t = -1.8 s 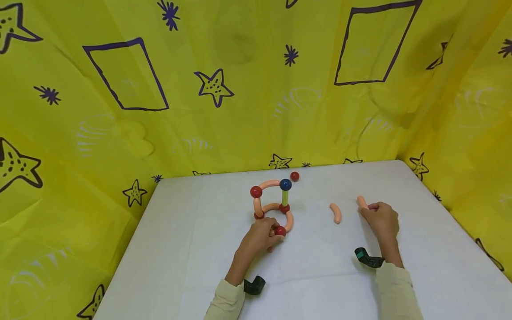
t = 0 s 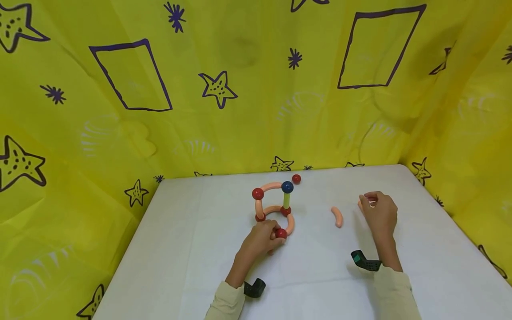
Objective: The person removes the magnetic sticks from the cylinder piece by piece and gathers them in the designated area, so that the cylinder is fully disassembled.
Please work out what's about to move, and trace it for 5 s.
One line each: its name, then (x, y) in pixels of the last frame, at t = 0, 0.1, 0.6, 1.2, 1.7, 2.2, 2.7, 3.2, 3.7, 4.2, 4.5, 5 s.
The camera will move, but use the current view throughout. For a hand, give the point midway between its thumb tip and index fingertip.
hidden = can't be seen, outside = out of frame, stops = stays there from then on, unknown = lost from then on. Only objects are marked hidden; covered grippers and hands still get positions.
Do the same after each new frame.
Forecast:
curved peach magnetic stick: (259, 208) (259, 208) (259, 208) (259, 208) (260, 209) (260, 210) (261, 211) (265, 216) (272, 218) (278, 218) (284, 219) (289, 217)
curved peach magnetic stick: (272, 186) (272, 186) (272, 186) (272, 186) (272, 186) (272, 186) (271, 185) (267, 187) (265, 190) (264, 192) (263, 194) (263, 197)
blue magnetic ball: (287, 187) (287, 187) (287, 187) (287, 187) (287, 187) (287, 186) (286, 185) (281, 184) (277, 183) (273, 184) (270, 185) (266, 187)
left hand: (287, 238) (287, 238) (287, 237) (284, 238) (279, 213) (264, 197) (265, 198) (266, 202) (271, 208) (274, 212) (279, 214) (284, 216)
right hand: (368, 197) (362, 194) (312, 203) (294, 213) (292, 212) (283, 223) (284, 221) (288, 222) (293, 220) (295, 217) (294, 214) (292, 211)

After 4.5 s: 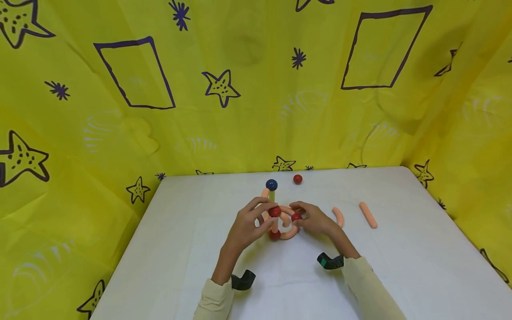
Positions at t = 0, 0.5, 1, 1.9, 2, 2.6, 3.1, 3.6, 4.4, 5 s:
curved peach magnetic stick: (286, 219) (290, 217) (291, 216) (292, 218) (292, 218) (297, 225) (299, 224) (302, 224) (322, 213) (344, 214)
right hand: (295, 215) (293, 212) (290, 210) (291, 209) (291, 213) (291, 216) (291, 216) (294, 215) (318, 200) (343, 202)

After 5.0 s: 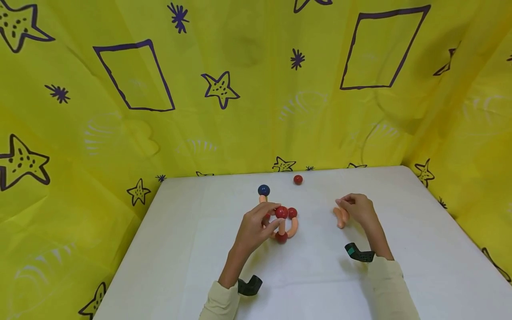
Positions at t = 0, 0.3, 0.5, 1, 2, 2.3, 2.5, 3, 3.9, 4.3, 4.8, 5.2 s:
curved peach magnetic stick: (263, 200) (263, 200) (263, 200) (264, 200) (263, 200) (269, 208) (269, 210) (271, 210) (276, 213) stops
right hand: (343, 202) (346, 208) (344, 209) (346, 211) (313, 208) (299, 220) (293, 224) (286, 226) (282, 228) (290, 212) stops

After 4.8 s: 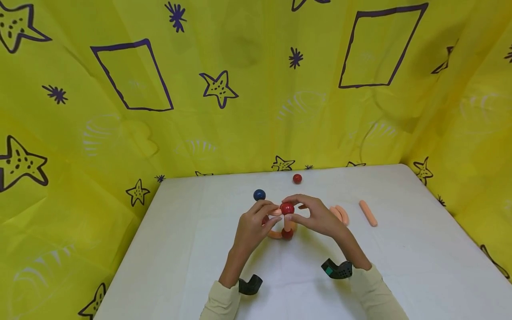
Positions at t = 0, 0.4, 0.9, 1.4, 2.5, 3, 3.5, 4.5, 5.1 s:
curved peach magnetic stick: (275, 212) (276, 212) (276, 216) (274, 217) (265, 209) (263, 210) (265, 209) (264, 209) (265, 216)
left hand: (283, 215) (283, 214) (283, 216) (282, 218) (272, 215) (265, 212) (269, 214) (269, 213) (269, 219)
right hand: (289, 211) (289, 211) (288, 210) (288, 210) (289, 205) (287, 188) (269, 193) stops

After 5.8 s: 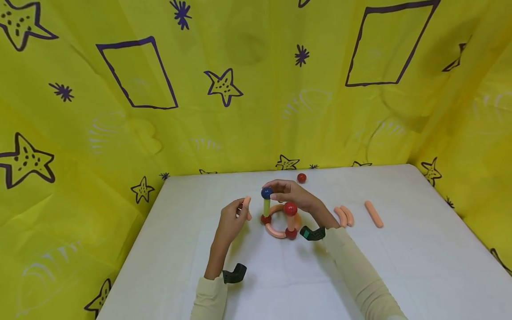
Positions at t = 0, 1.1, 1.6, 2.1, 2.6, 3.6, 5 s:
curved peach magnetic stick: (246, 208) (232, 224) stops
left hand: (254, 202) (236, 220) (236, 218) (251, 210) (272, 206) stops

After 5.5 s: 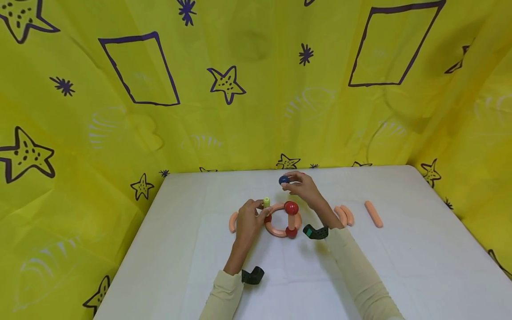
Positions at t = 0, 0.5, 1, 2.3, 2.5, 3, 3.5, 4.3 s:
blue magnetic ball: (284, 180) (303, 184) (306, 182) (313, 179) stops
left hand: (273, 207) (272, 207) (272, 206) (273, 206) (273, 206) (271, 205) (268, 205) (292, 223)
right hand: (287, 181) (306, 184) (308, 183) (321, 178) (322, 178) (318, 172) (298, 187) (292, 210)

